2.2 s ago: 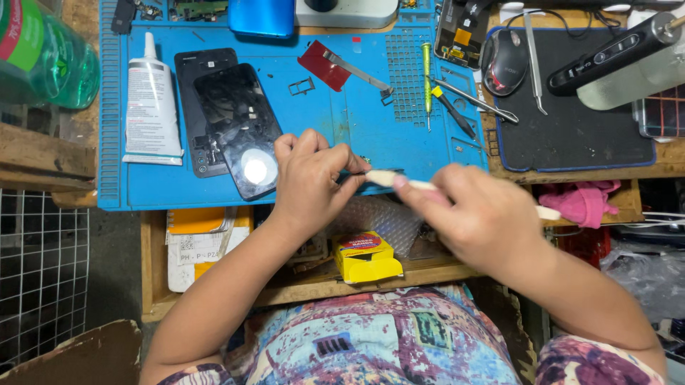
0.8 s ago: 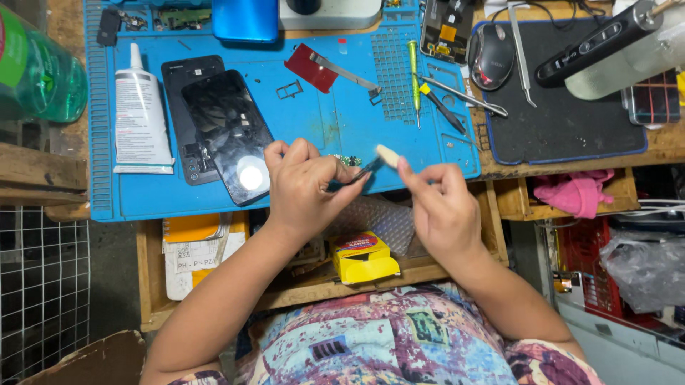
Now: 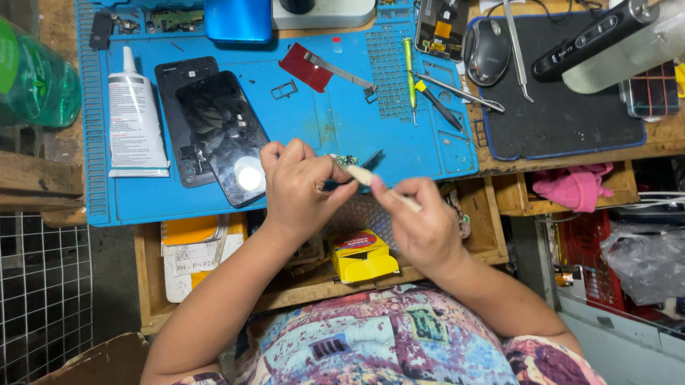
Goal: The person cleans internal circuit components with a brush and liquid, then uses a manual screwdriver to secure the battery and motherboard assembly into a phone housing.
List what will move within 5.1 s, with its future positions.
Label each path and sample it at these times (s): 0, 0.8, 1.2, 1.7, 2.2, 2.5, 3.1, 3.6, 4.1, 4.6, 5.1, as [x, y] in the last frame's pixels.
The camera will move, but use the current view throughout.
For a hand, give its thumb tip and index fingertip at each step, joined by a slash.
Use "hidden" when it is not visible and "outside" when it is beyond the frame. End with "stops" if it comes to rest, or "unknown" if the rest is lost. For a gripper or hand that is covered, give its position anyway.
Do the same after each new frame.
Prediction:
cream toothbrush: [405, 200] [416, 200] [421, 188] [410, 196] [422, 195] [430, 183] [411, 137] [355, 161] [383, 129] [268, 158] [259, 138]
small black plastic phone part: [366, 168] [365, 168] [359, 172] [369, 165] [364, 168] [363, 173] [383, 134] [353, 162] [376, 151] [398, 140] [398, 140]
small green circuit board: [344, 160] [344, 160] [344, 160] [344, 160] [344, 160] [344, 160] [344, 160] [330, 162] [364, 135] [373, 134] [373, 134]
left hand: [356, 184]/[338, 182] [360, 180]/[339, 182] [361, 177]/[339, 181] [357, 180]/[337, 182] [359, 179]/[338, 183] [361, 183]/[345, 180] [298, 154]/[284, 153] [195, 144]/[182, 129] [159, 133]/[144, 120] [114, 132]/[83, 104] [173, 127]/[152, 103]
right hand: [400, 203]/[377, 180] [412, 200]/[391, 178] [411, 193]/[388, 169] [403, 202]/[381, 181] [417, 190]/[394, 167] [406, 184]/[417, 142] [392, 143]/[396, 127] [341, 175]/[346, 156] [372, 141]/[376, 119] [221, 207]/[262, 110] [230, 182]/[271, 139]

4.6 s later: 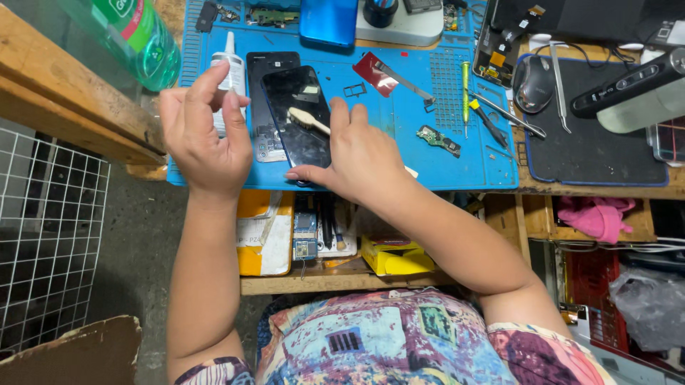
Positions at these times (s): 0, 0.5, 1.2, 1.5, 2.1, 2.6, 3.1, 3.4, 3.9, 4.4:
cream toothbrush: [348, 140] [340, 123] [413, 152] [448, 159] [482, 122] [488, 172] [563, 164] [555, 162] [548, 159] [548, 159]
opened blue smartphone: [302, 123] [302, 117] [364, 169] [367, 160] [365, 154] [366, 156] [368, 155] [366, 154] [362, 156] [348, 166]
left hand: [233, 92]/[223, 63] [274, 99]/[269, 75] [341, 162]/[362, 150] [350, 167]/[359, 134] [358, 192]/[355, 116] [362, 190]/[358, 117] [359, 194]/[360, 117] [362, 194]/[361, 117] [361, 194]/[344, 103] [351, 199]/[331, 102]
right hand: [289, 179]/[342, 101] [301, 159]/[340, 130] [394, 158]/[371, 154] [415, 185]/[410, 144] [484, 135]/[461, 112] [490, 176]/[488, 163] [559, 168]/[563, 159] [554, 167]/[552, 158] [439, 188]/[428, 179] [352, 179]/[345, 148]

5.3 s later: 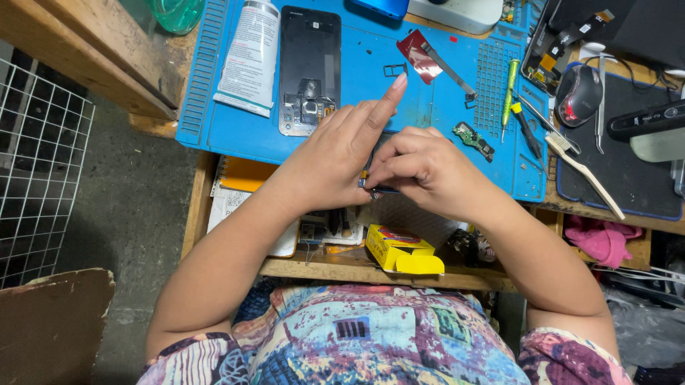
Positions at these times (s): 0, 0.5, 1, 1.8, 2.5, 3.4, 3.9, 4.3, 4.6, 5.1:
opened blue smartphone: [381, 163] [388, 161] [388, 160] [395, 161] [400, 161] [408, 143] [407, 127] [406, 121] [402, 124] [401, 131]
black electric screwdriver tool: [652, 119] [652, 119] [652, 119] [652, 119] [652, 119] [652, 119] [652, 119] [652, 119] [652, 119] [677, 115]
left hand: [376, 189]/[397, 80] [379, 199]/[404, 82] [381, 199]/[407, 81] [382, 199]/[408, 81] [382, 198]/[419, 90] [393, 184]/[421, 153] [396, 167]/[414, 128] [394, 164]/[412, 129] [392, 167]/[419, 123] [394, 171]/[427, 103]
right hand: [390, 186]/[376, 185] [382, 183]/[381, 164] [402, 181]/[398, 170] [428, 174]/[423, 155] [435, 182]/[429, 158] [486, 130]/[515, 100] [623, 168]/[635, 170] [638, 151]/[651, 136] [682, 112]/outside [662, 114]/outside

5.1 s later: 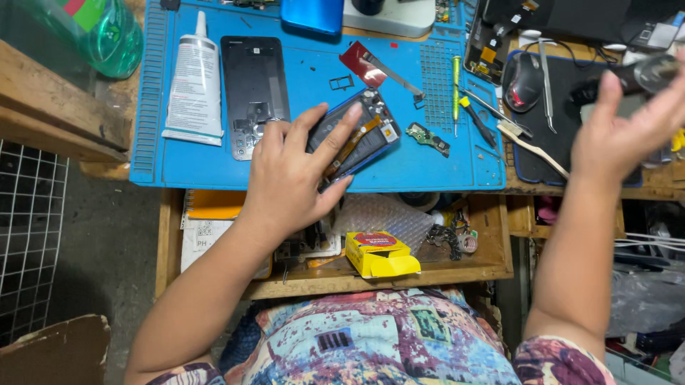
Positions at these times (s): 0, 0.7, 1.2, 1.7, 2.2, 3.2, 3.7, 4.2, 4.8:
black electric screwdriver tool: [626, 81] [489, 223] [479, 228] [476, 230] [480, 224] [506, 190] [504, 183] [507, 163] [504, 149]
left hand: [346, 180]/[359, 112] [348, 175]/[361, 155] [349, 175]/[361, 150] [351, 173]/[358, 147] [349, 179]/[356, 149] stops
right hand: [602, 85]/[664, 63] [465, 229]/[459, 196] [454, 232]/[447, 197] [454, 234]/[446, 198] [458, 231]/[448, 194] [493, 205]/[454, 174] [493, 194]/[451, 172] [498, 172]/[452, 160] [499, 161]/[451, 155]

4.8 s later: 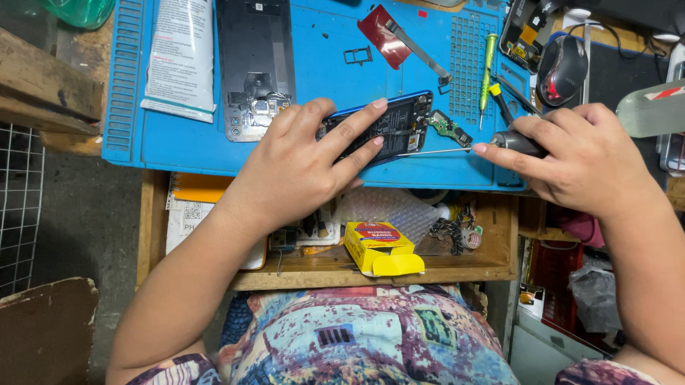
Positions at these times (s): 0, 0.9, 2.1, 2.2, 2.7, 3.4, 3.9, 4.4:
black electric screwdriver tool: [527, 145] [505, 149] [519, 148] [519, 148] [520, 148] [515, 151] [516, 160] [514, 169]
left hand: [353, 169]/[373, 141] [354, 174]/[374, 144] [352, 173]/[374, 143] [352, 173]/[374, 143] [351, 184]/[375, 143] stops
right hand: [525, 160]/[475, 150] [506, 165]/[456, 157] [513, 159]/[472, 155] [515, 160]/[472, 154] [513, 161]/[474, 155] [506, 162]/[469, 156] [510, 175]/[475, 163] [499, 174]/[473, 171]

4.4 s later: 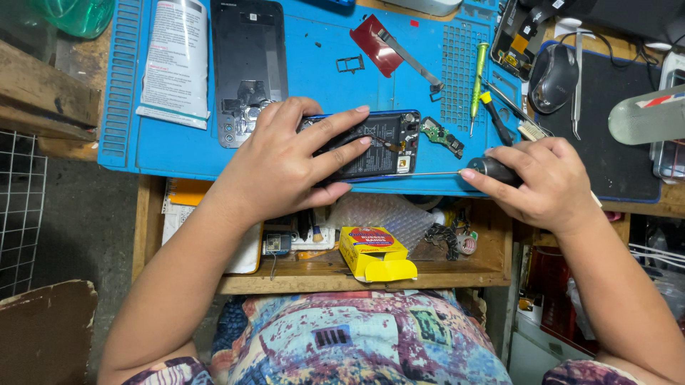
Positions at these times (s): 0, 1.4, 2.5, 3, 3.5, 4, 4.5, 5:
opened blue smartphone: [351, 147] [355, 145] [355, 148] [354, 144] [352, 144] [350, 133] [357, 129] [352, 130]
black electric screwdriver tool: [503, 172] [498, 188] [487, 176] [484, 182] [482, 182] [483, 210] [481, 217] [478, 219]
left hand: [344, 187]/[364, 143] [344, 189]/[365, 131] [344, 193]/[364, 135] [344, 188]/[362, 129] [343, 187]/[363, 129] [344, 178]/[352, 120] stops
right hand: [489, 176]/[463, 174] [476, 191]/[462, 186] [467, 175]/[448, 182] [471, 184]/[440, 183] [471, 185]/[438, 183] [467, 220]/[463, 184] [466, 224]/[473, 179] [463, 227]/[471, 182]

